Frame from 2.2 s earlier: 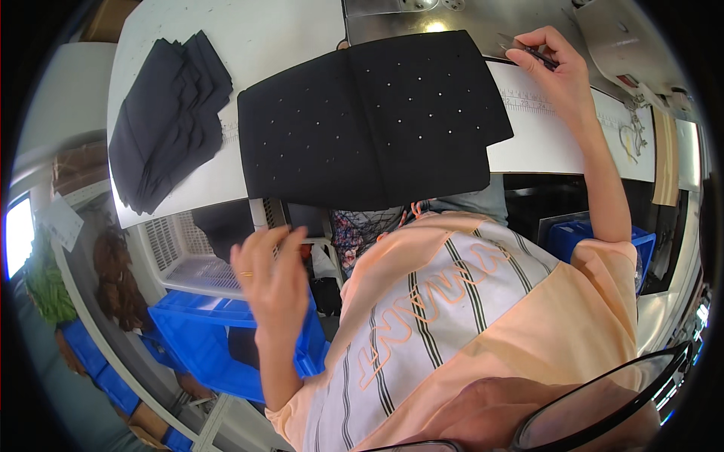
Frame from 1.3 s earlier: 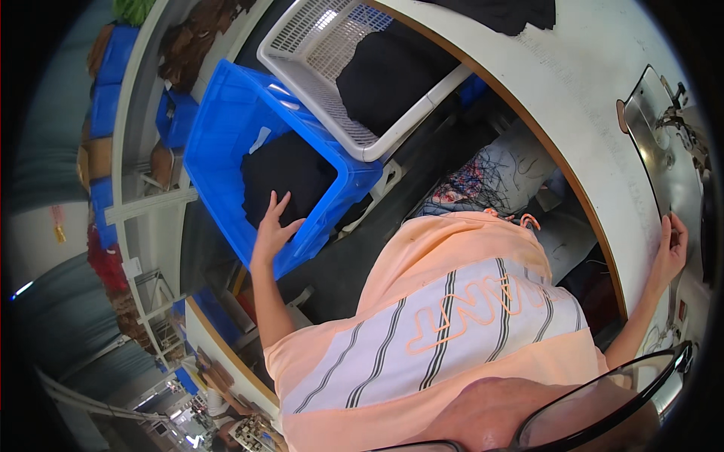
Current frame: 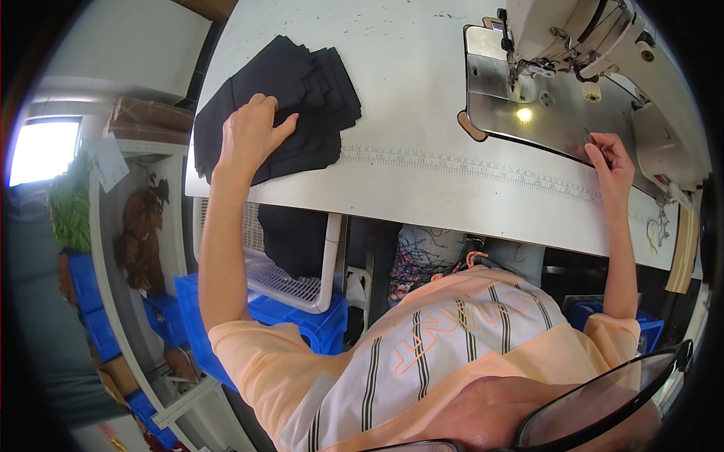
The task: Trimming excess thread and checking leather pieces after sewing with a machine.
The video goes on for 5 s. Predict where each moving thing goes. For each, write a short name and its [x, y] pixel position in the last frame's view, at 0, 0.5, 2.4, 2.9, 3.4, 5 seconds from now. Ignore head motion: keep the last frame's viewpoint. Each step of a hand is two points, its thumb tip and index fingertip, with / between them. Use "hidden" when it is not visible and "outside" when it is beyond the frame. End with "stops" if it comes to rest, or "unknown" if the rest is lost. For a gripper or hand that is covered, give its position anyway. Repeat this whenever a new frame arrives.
black thread snips: [595, 145] [593, 144] hidden hidden hidden [634, 159]
black studded leather piece: [251, 93] [250, 96] [510, 98] [502, 99] [501, 94] [471, 187]
left hand: [284, 113]/[273, 111] [267, 107]/[267, 106] [493, 114]/[520, 98] [491, 117]/[511, 99] [488, 115]/[511, 99] [455, 260]/[466, 232]

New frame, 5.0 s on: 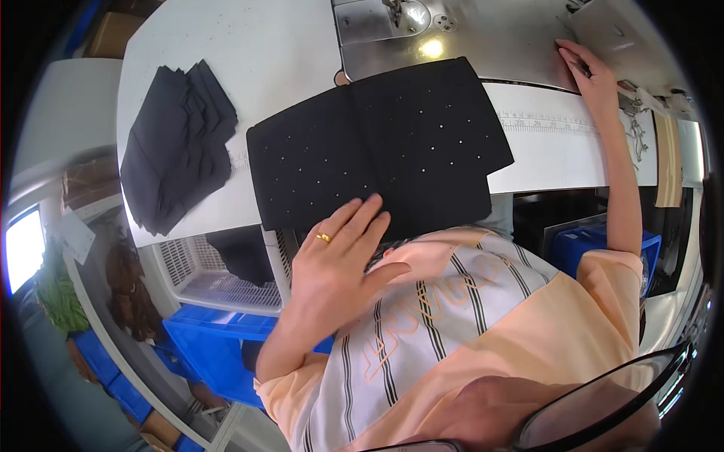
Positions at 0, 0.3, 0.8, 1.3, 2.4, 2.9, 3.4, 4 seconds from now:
black thread snips: [580, 66] [563, 84] [396, 152] [395, 153] [553, 70] [381, 101] [174, 108] [485, 172]
black studded leather piece: [376, 156] [370, 157] [370, 157] [370, 157] [370, 157] [214, 366] [270, 372] [237, 372]
black studded leather piece: [158, 147] [158, 147] [158, 147] [158, 147] [158, 147] [158, 147] [152, 157] [346, 128]
left hand: [376, 245]/[377, 212] [368, 161]/[356, 152] [357, 154]/[353, 152] [363, 158]/[356, 157] [391, 244]/[403, 220] [236, 403]/[220, 394] [248, 357]/[236, 353] [353, 190]/[359, 157]
right hand: [564, 53]/[559, 38] [543, 85]/[542, 55] [392, 166]/[407, 141] [390, 165]/[405, 145] [534, 64]/[538, 61] [363, 119]/[358, 104] [175, 120]/[178, 114] [488, 173]/[465, 164]

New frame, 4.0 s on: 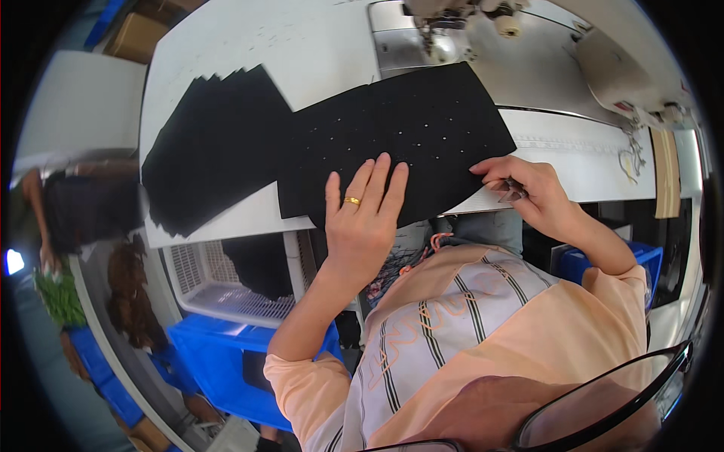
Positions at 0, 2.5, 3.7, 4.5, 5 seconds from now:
black thread snips: [508, 190] hidden [588, 101] [558, 132] [454, 173]
black studded leather piece: [390, 141] [441, 58] [441, 50] [435, 174] [435, 174]
left hand: [388, 201]/[397, 170] [410, 103]/[435, 69] [415, 91]/[430, 61] [428, 185]/[420, 172] [419, 168]/[418, 159]
right hand: [510, 191]/[492, 181] [684, 117]/[682, 106] [579, 94]/[570, 76] [541, 133]/[543, 109] [455, 186]/[463, 165]

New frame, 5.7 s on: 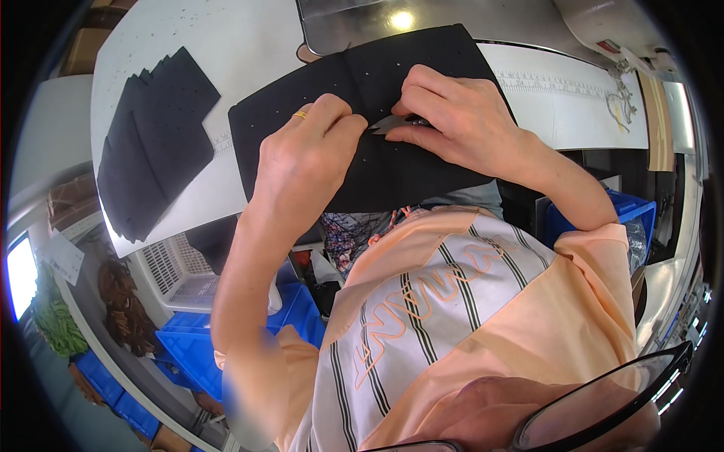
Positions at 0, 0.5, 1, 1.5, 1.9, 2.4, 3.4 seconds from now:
black thread snips: [399, 122] [396, 123] [427, 129] [496, 49] [516, 25] [502, 43] [498, 57]
black studded leather piece: [368, 122] [368, 122] [368, 122] [313, 158] [241, 383] [256, 361] [256, 361]
left hand: [350, 131]/[355, 125] [354, 136]/[357, 130] [328, 229]/[326, 212] [312, 198]/[313, 170] [273, 393]/[253, 381] [176, 261]/[172, 256] [168, 187]/[158, 165]
right hand: [396, 137]/[415, 114] [393, 137]/[411, 115] [426, 145]/[431, 116] [469, 54]/[469, 38] [498, 29]/[493, 15] [490, 43]/[488, 31] [481, 60]/[485, 46]

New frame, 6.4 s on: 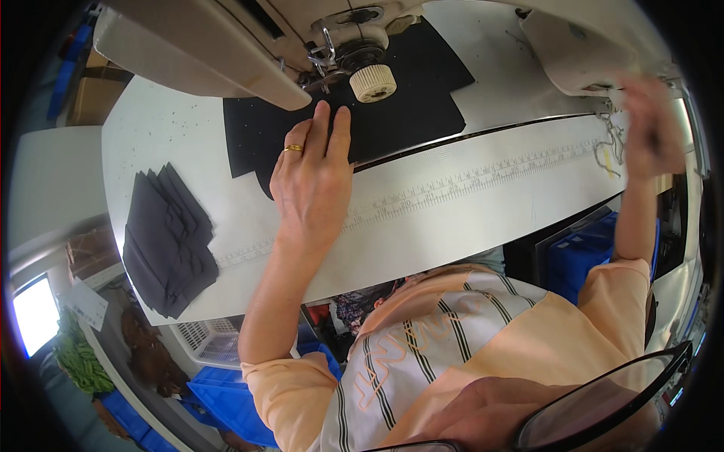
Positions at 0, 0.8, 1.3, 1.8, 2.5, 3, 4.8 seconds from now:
black thread snips: [653, 138] [433, 90] [497, 53] [502, 52] [516, 37] [377, 215] [463, 91]
black studded leather piece: [345, 102] [334, 120] [333, 113] [329, 104] [327, 233] [327, 233] [315, 259]
left hand: [322, 167]/[329, 117] [325, 167]/[330, 134] [328, 157]/[336, 121] [326, 154]/[330, 119] [319, 282]/[306, 275] [316, 234]/[310, 230] [291, 319]/[283, 296]
right hand: [531, 103]/[524, 82] [417, 74]/[406, 63] [476, 50]/[470, 36] [479, 48]/[475, 37] [486, 34]/[483, 22] [372, 227]/[381, 200] [438, 101]/[440, 83]

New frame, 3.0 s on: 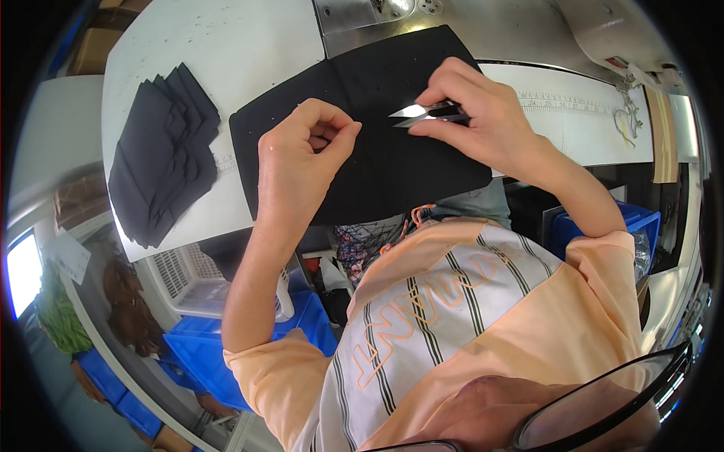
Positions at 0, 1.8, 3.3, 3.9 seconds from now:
black thread snips: [428, 114] [511, 32] [523, 37] [420, 87]
black studded leather piece: [362, 133] [343, 160] hidden [287, 357]
black studded leather piece: [145, 158] [145, 158] [141, 155] [349, 122]
left hand: [351, 129]/[343, 125] [298, 241]/[297, 202] [149, 167]/[149, 165] [259, 366]/[257, 372]
right hand: [420, 126]/[434, 100] [487, 33]/[489, 22] [503, 38]/[507, 26] [407, 88]/[374, 81]

